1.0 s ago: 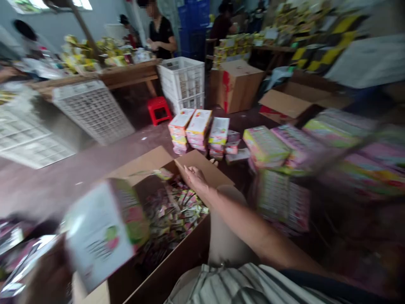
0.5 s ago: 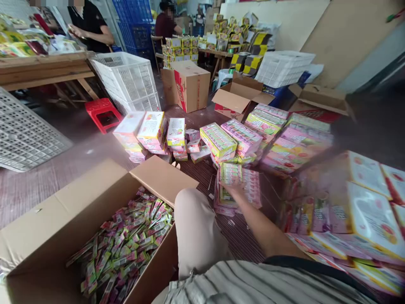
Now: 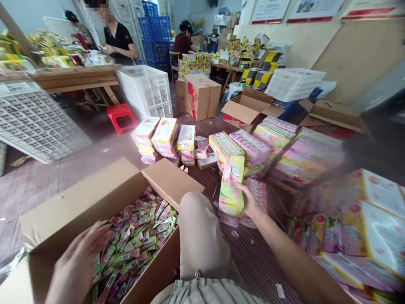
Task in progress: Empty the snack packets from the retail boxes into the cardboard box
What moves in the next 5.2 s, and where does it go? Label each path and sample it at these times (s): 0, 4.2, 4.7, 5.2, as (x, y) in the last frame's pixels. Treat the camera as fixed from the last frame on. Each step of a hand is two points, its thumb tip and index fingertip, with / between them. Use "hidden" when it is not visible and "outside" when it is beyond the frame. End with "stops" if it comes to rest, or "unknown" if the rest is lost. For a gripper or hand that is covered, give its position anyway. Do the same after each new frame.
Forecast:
pink pomegranate snack box: hidden (238, 192) (226, 187) (208, 181)
right hand: (236, 183)/(234, 177) (216, 177)/(216, 177) unknown

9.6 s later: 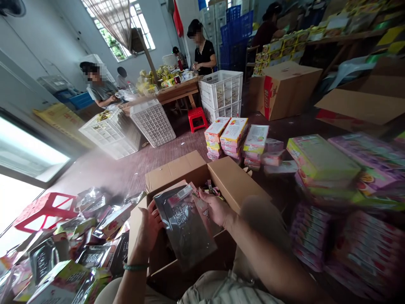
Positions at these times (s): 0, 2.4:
pink pomegranate snack box: (372, 249) (243, 197)
left hand: (151, 205)/(162, 195) (219, 200)/(220, 178)
right hand: (198, 193)/(194, 197) (263, 235)/(254, 187)

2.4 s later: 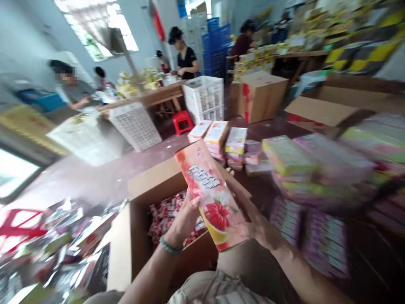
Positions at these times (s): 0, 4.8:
right hand: (232, 227)/(226, 185) (268, 217)/(290, 217)

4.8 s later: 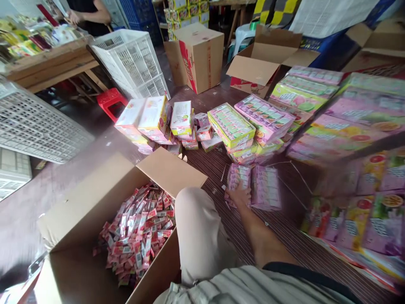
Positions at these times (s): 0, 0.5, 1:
purple passion fruit snack box: (239, 182) (202, 205) (82, 277)

